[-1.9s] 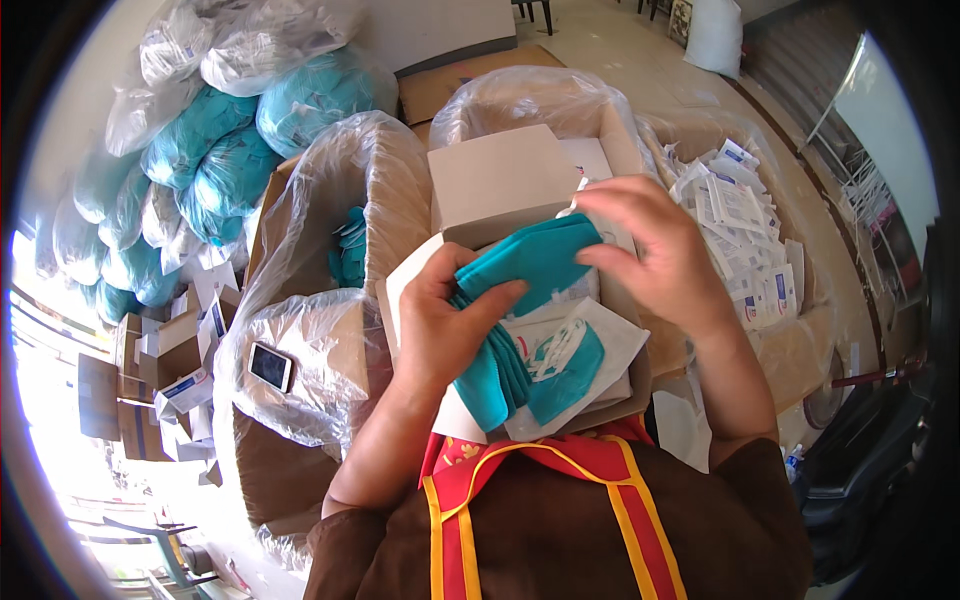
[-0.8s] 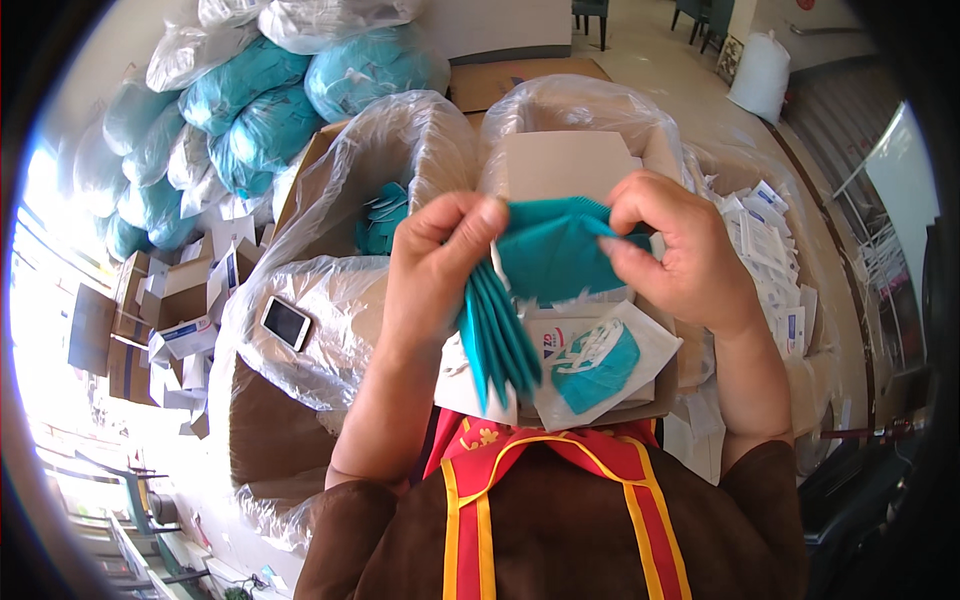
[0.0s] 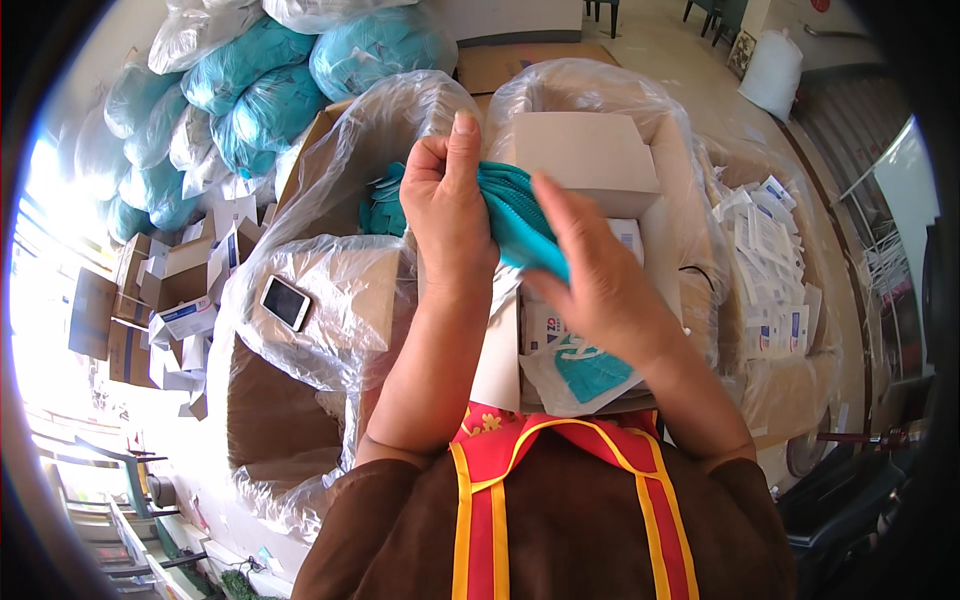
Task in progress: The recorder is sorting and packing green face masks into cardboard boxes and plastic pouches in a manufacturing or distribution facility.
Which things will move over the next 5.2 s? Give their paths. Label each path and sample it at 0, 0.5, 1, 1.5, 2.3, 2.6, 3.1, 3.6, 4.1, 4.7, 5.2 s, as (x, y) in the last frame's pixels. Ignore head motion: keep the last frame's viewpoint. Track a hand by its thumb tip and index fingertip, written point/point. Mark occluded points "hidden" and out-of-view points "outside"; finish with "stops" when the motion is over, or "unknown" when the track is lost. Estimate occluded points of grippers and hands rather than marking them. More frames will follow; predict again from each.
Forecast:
stack of teal face masks with white straps: (513, 217) (578, 169) (571, 177) (549, 127) (402, 103) (461, 349) (574, 362) (578, 370) (579, 370) (546, 345) (449, 310)
left hand: (464, 121)/(471, 146) (588, 235)/(556, 141) (596, 245)/(567, 166) (571, 194)/(557, 146) (379, 180)/(476, 154) (460, 264)/(530, 270) (512, 350)/(535, 328) (516, 357)/(538, 339) (520, 353)/(540, 333) (481, 337)/(520, 295) (403, 323)/(402, 286)
right hand: (530, 274)/(539, 177) (610, 235)/(617, 112) (612, 241)/(626, 89) (603, 218)/(593, 139) (567, 309)/(553, 305) (620, 300)/(615, 279) (615, 345)/(585, 303) (598, 341)/(589, 323) (593, 345)/(596, 333) (633, 346)/(649, 336) (683, 406)/(706, 391)

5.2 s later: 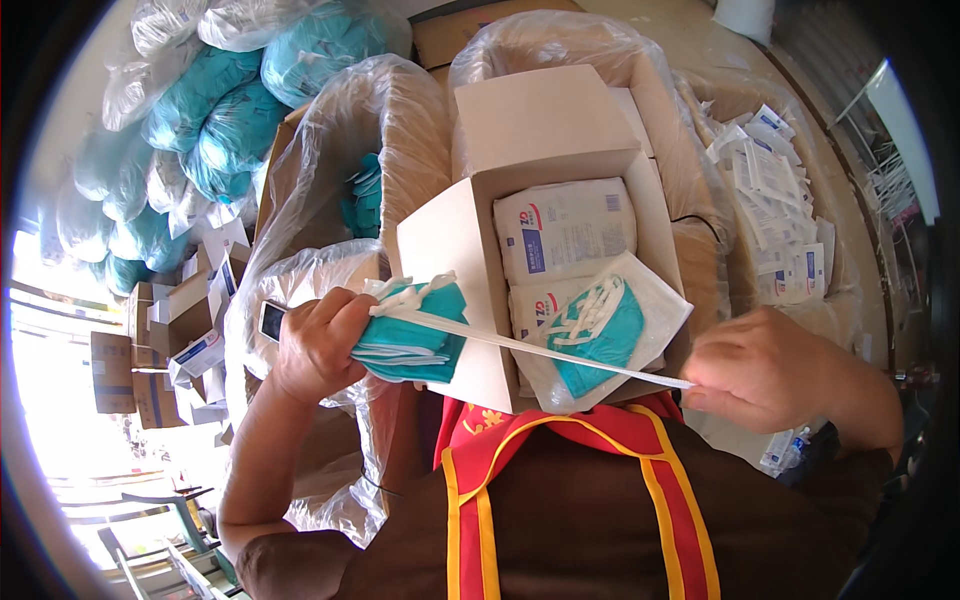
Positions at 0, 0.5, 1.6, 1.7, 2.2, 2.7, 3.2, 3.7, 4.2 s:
stack of teal face masks with white straps: (411, 333) (472, 346) (517, 387) (518, 387) (514, 374) (422, 326) (399, 286) (502, 368) (523, 386)
left hand: (380, 341)/(369, 306) (429, 354)/(479, 326) (472, 389)/(536, 379) (472, 392)/(535, 380) (455, 383)/(512, 349) (388, 332)/(381, 290) (346, 316)/(351, 284) (454, 367)/(465, 339) (472, 376)/(495, 354)
right hand: (686, 406)/(712, 388) (670, 253)/(659, 275) (535, 370)/(537, 348) (537, 370)/(537, 354) (568, 340)/(577, 340) (697, 378)/(702, 383) (747, 274)/(743, 303) (574, 301)/(566, 296) (557, 383)/(546, 360)

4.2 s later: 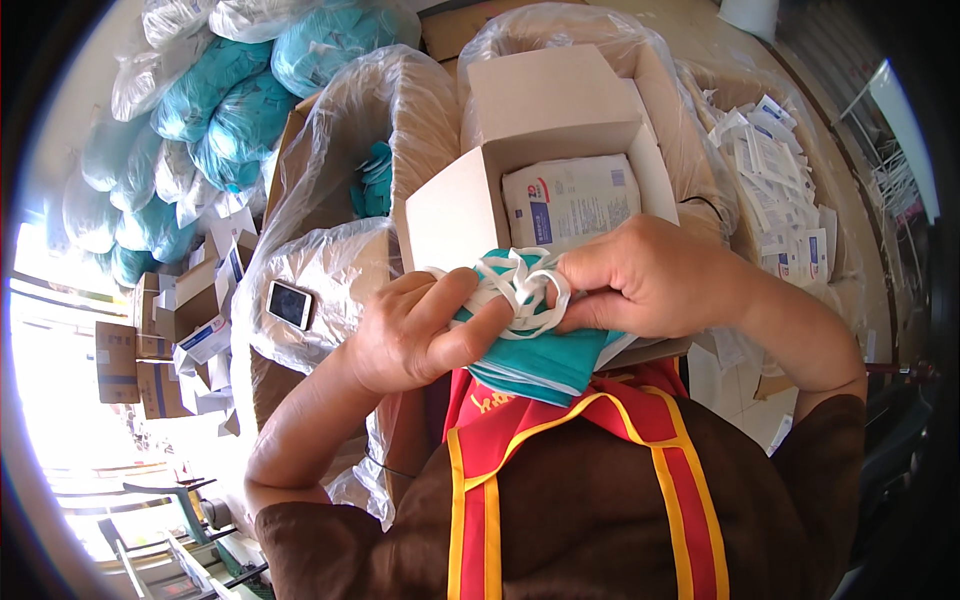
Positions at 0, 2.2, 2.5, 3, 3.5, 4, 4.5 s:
stack of teal face masks with white straps: (533, 333) (528, 297) (524, 287) (558, 331) (546, 310) (548, 305) (435, 240)
left hand: (481, 331)/(505, 298) (486, 313)/(523, 298) (480, 306)/(511, 289) (508, 330)/(555, 336) (497, 320)/(550, 291) (498, 312)/(555, 272) (379, 262)/(395, 215)
right hand: (566, 328)/(554, 305) (606, 325)/(600, 342) (603, 337)/(596, 321) (592, 288)/(567, 269) (599, 295)/(601, 308) (598, 281)/(595, 274) (664, 322)/(672, 347)

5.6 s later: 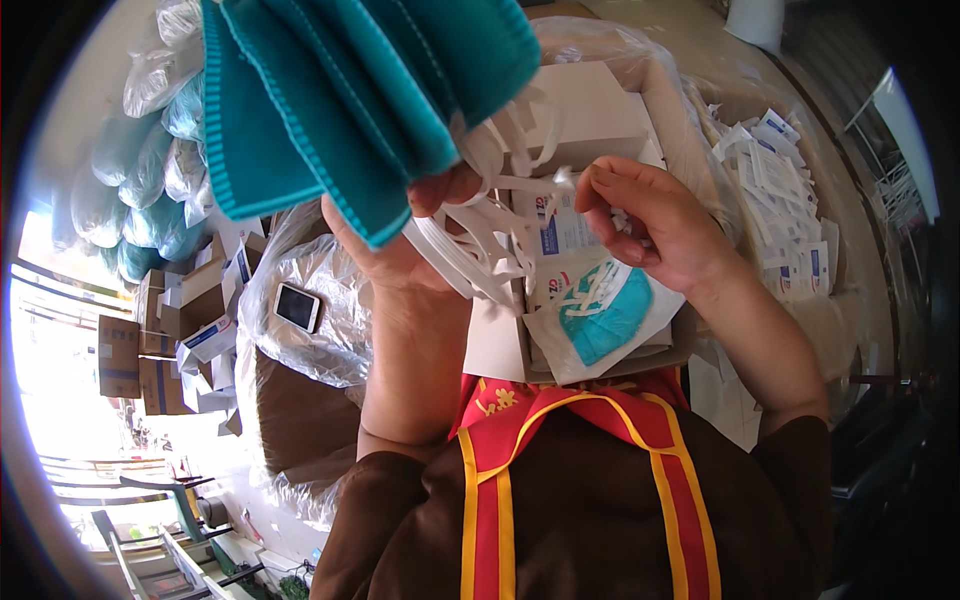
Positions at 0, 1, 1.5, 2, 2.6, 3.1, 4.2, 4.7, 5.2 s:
stack of teal face masks with white straps: (360, 97) (327, 92) (337, 108) (539, 329) (322, 234) (365, 121) (454, 86) (432, 87) (553, 326)
left hand: (313, 136)/(386, 78) (341, 116)/(398, 80) (287, 150)/(360, 98) (478, 334)/(495, 269) (317, 251)/(304, 236) (302, 168)/(339, 142) (405, 116)/(449, 104) (384, 121)/(430, 106) (500, 326)/(525, 260)
right hand: (606, 167)/(590, 207) (547, 302)/(535, 326) (581, 300)/(581, 328) (644, 311)/(659, 334) (781, 283)/(779, 327) (619, 192)/(604, 224) (578, 242)/(556, 246) (570, 254)/(563, 291) (628, 275)/(632, 304)

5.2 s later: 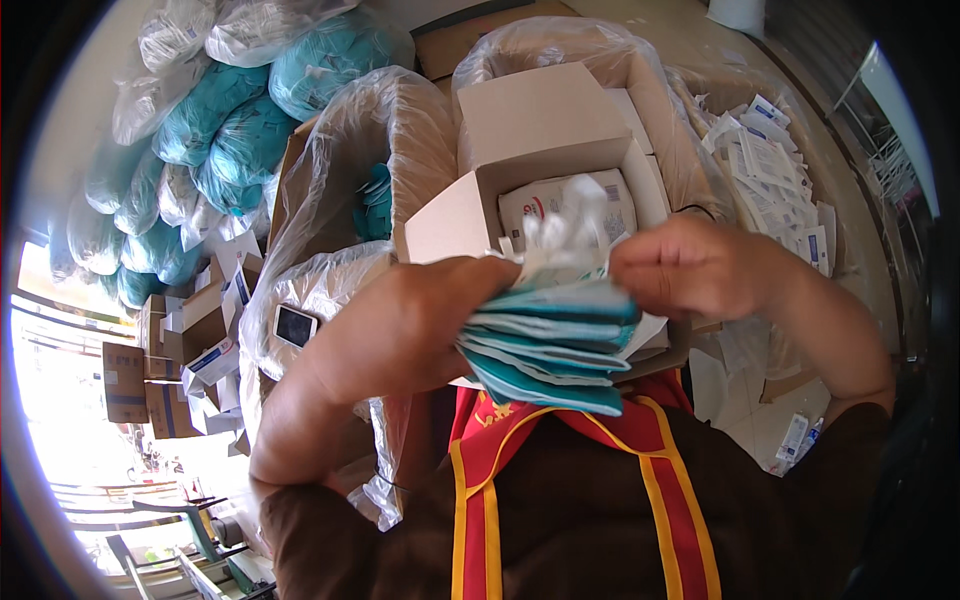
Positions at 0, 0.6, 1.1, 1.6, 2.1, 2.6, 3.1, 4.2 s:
stack of teal face masks with white straps: (543, 342) (307, 181) (545, 97) (404, 60) (556, 342) (486, 218) (385, 182) (550, 268)
left hand: (490, 343)/(511, 277) (290, 188)/(296, 176) (432, 84)/(487, 80) (366, 70)/(434, 59) (497, 292)/(521, 242) (397, 215)/(415, 186) (379, 206)/(350, 171) (554, 260)/(511, 180)
right hand: (616, 287)/(623, 314) (719, 257)/(723, 290) (556, 203)/(540, 237) (569, 269)/(547, 333) (651, 261)/(646, 307) (716, 363)/(718, 407) (712, 396)/(705, 403) (632, 266)/(609, 191)

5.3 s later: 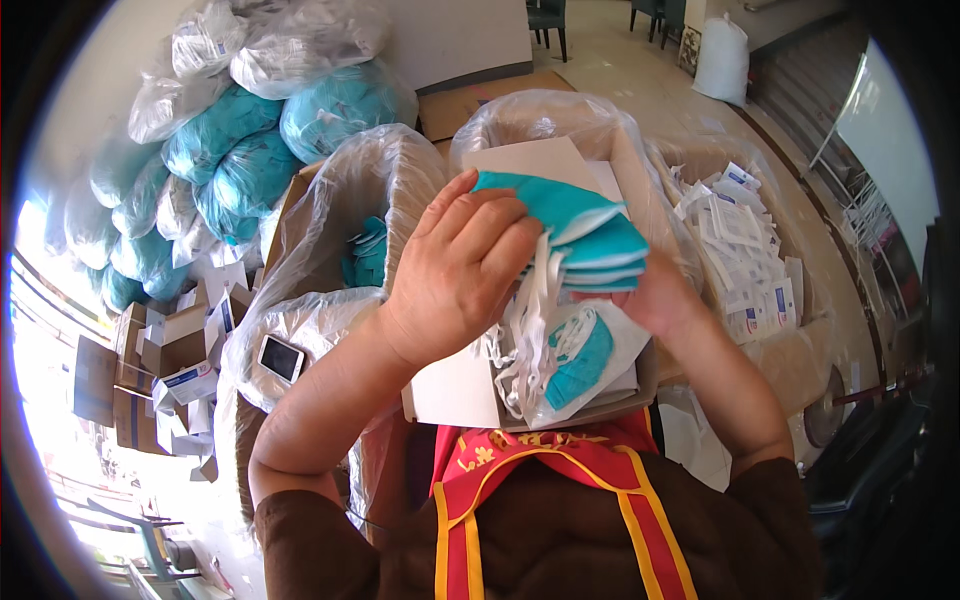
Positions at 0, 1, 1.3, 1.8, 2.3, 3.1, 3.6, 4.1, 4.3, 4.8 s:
stack of teal face masks with white straps: (567, 237) (526, 372) (535, 449) (542, 405) (538, 404) (509, 449) (353, 337) (464, 220) (460, 235) (503, 427)
left hand: (513, 257)/(530, 227) (496, 423)/(511, 405) (491, 498)/(498, 484) (499, 430)/(525, 397) (513, 435)/(520, 393) (459, 485)/(466, 474) (327, 384)/(323, 357) (437, 256)/(436, 250) (440, 280)/(437, 255) (468, 477)/(469, 457)
right hand: (612, 236)/(573, 234) (585, 426)/(619, 401) (658, 492)/(689, 463) (575, 439)/(598, 431) (555, 401)/(565, 417) (656, 484)/(683, 452) (675, 410)/(699, 389) (505, 319)/(484, 301) (527, 382)/(510, 360) (622, 541)/(612, 531)

